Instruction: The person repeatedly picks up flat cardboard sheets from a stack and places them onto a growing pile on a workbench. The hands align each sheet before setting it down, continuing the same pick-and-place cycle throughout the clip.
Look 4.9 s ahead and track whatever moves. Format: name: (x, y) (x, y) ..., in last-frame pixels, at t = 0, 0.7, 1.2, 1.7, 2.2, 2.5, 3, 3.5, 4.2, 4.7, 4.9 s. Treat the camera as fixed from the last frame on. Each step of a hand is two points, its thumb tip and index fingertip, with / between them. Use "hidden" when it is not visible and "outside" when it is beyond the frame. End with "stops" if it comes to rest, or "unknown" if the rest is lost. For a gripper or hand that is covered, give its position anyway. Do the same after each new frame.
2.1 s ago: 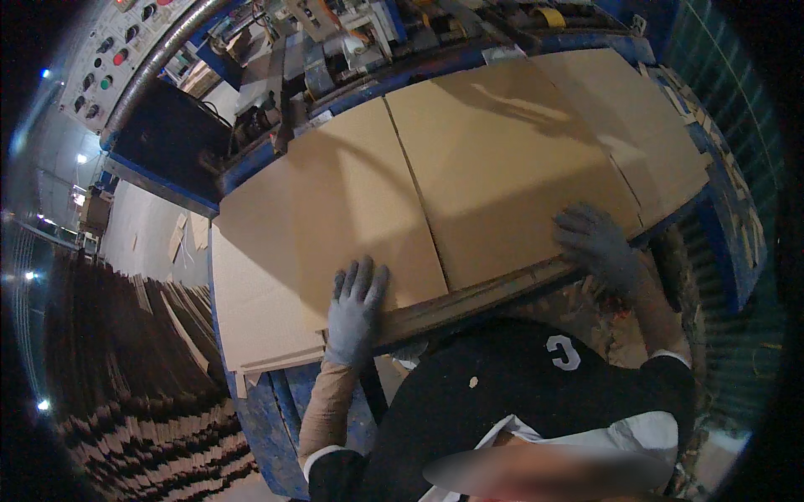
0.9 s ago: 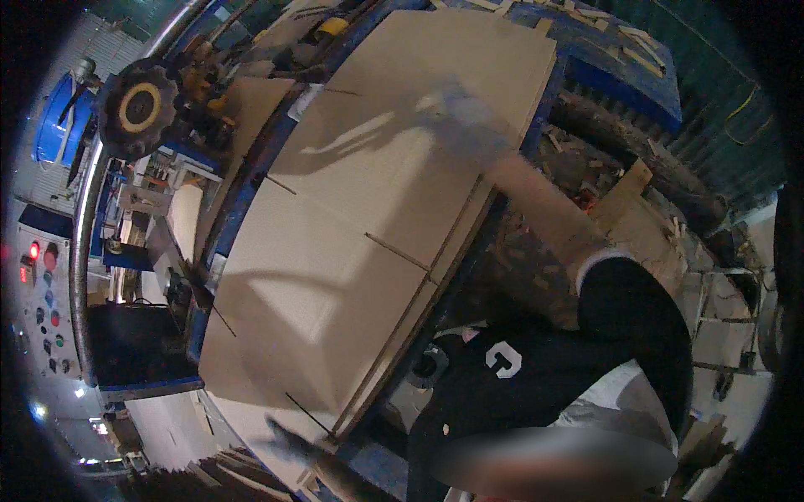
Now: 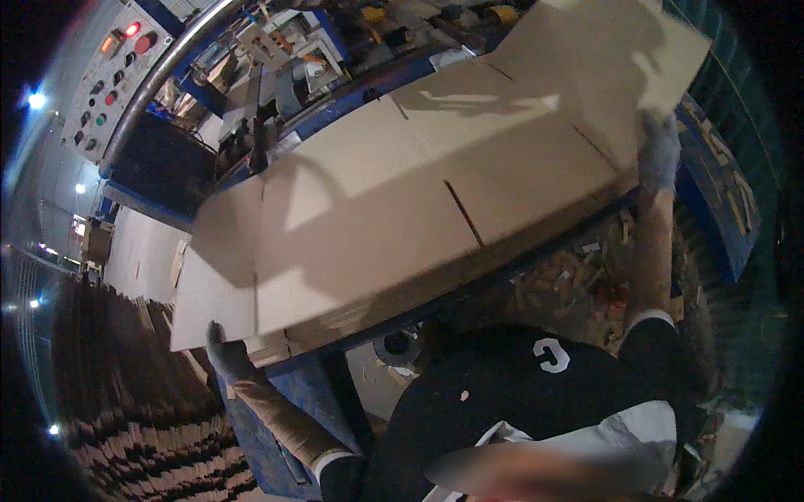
slotted brown cardboard sheet: (430, 163) (404, 184) (359, 123) (351, 63) hidden hidden hidden hidden hidden hidden hidden
slotted brown cardboard sheet: hidden (424, 188) (424, 188) (424, 188) (412, 186) (376, 188) (398, 208) (388, 168) (359, 68) hidden hidden
slotted brown cardboard sheet: hidden hidden hidden hidden hidden (389, 299) (389, 299) (389, 299) (389, 299) (431, 177) (421, 182)
left hand: (216, 326)/(215, 315) (337, 300)/(345, 268) (308, 189)/(310, 163) (241, 315)/(218, 328) (222, 322)/(206, 327) (159, 326)/(153, 318) (276, 336)/(257, 322) (331, 288)/(334, 251) (264, 234)/(234, 230) (222, 336)/(221, 345) (184, 323)/(174, 326)
right hand: (640, 123)/(643, 105) (540, 229)/(525, 202) (475, 126)/(471, 102) (608, 169)/(633, 153) (613, 159)/(628, 143) (644, 142)/(666, 141) (601, 208)/(602, 187) (520, 219)/(506, 186) (505, 139)/(505, 113) (623, 156)/(637, 150) (634, 152)/(643, 135)

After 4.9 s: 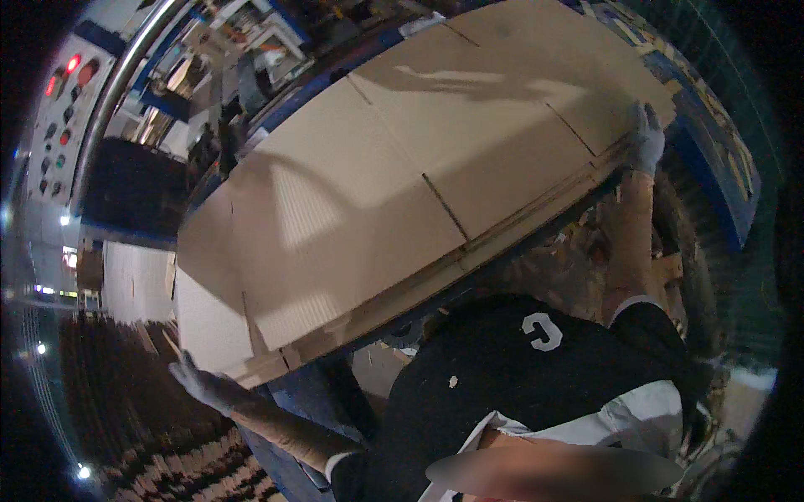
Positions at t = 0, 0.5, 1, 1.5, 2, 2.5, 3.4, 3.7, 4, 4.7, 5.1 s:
slotted brown cardboard sheet: (402, 169) (382, 201) (381, 175) (356, 135) (320, 92) (229, 78) hidden hidden hidden hidden hidden
slotted brown cardboard sheet: hidden hidden (222, 296) (222, 296) (222, 296) (333, 219) (369, 199) (383, 180) (360, 148) (317, 33) hidden
slotted brown cardboard sheet: hidden hidden hidden hidden hidden hidden hidden (225, 304) (225, 304) (225, 304) (418, 149)
left hand: (180, 351)/(172, 353) (229, 359)/(211, 345) (335, 298)/(334, 264) (295, 258)/(280, 225) (294, 178)/(254, 165) (251, 339)/(242, 366) (238, 353)/(226, 345) (334, 315)/(331, 278) (315, 274)/(307, 241) (224, 301)/(200, 320) (229, 363)/(224, 370)
right hand: (628, 113)/(636, 95) (653, 121)/(661, 103) (535, 203)/(522, 181) (482, 175)/(468, 152) (450, 89)/(436, 71) (625, 138)/(621, 117) (609, 159)/(611, 132) (555, 221)/(535, 200) (514, 174)/(493, 141) (590, 96)/(615, 83) (645, 97)/(657, 94)

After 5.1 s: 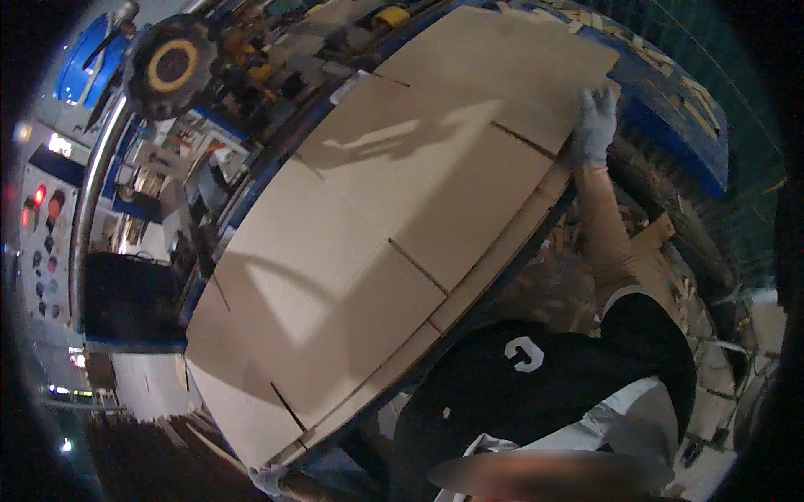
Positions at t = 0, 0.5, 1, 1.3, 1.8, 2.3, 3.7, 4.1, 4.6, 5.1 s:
slotted brown cardboard sheet: (371, 220) (354, 275) (327, 255) (286, 213) (250, 138) hidden hidden hidden hidden hidden
slotted brown cardboard sheet: hidden hidden (404, 342) (404, 342) (404, 342) (358, 237) (316, 224) (267, 167) hidden hidden
slotted brown cardboard sheet: hidden hidden hidden hidden hidden hidden (381, 310) (381, 310) (355, 231) (323, 253)
left hand: (254, 445)/(252, 452) (263, 449)/(248, 447) (328, 376)/(318, 346) (277, 310)/(259, 283) (232, 362)/(211, 367) (240, 445)/(243, 446) (303, 359)/(286, 330) (246, 283)/(214, 272) (262, 445)/(259, 453) (226, 449)/(226, 436)
right hand: (580, 89)/(592, 79) (582, 179)/(579, 148) (477, 258)/(446, 236) (409, 204)/(382, 172) (461, 134)/(468, 107) (546, 123)/(568, 105) (446, 219)/(420, 179) (382, 151)/(377, 130) (548, 142)/(569, 121) (559, 56)/(560, 44)

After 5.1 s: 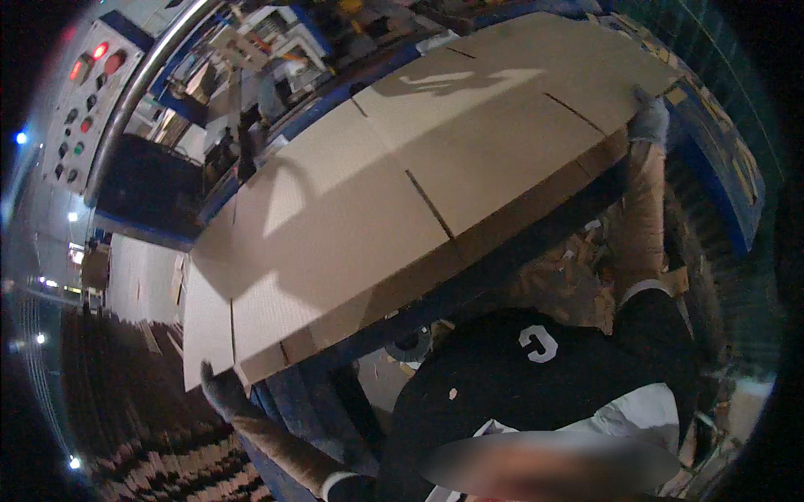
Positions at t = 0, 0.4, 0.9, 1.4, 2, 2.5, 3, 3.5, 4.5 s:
slotted brown cardboard sheet: (396, 163) (398, 209) (386, 180) (366, 140) (327, 54) hidden hidden hidden hidden
slotted brown cardboard sheet: (421, 276) (421, 276) (421, 276) (421, 276) (421, 276) (405, 184) (392, 172) (416, 199) (358, 116)
left hand: (205, 362)/(209, 349) (289, 362)/(274, 345) (354, 308)/(356, 276) (321, 259)/(320, 229) (228, 308)/(202, 324) (217, 369)/(221, 366) (178, 347)/(183, 337) (207, 363)/(198, 350) (305, 200)/(303, 172)
right hand: (640, 72)/(641, 63) (559, 252)/(540, 232) (522, 210)/(506, 163) (507, 176)/(495, 126) (576, 112)/(600, 101) (601, 129)/(619, 106) (655, 90)/(663, 76) (677, 106)/(678, 86) (472, 127)/(467, 93)

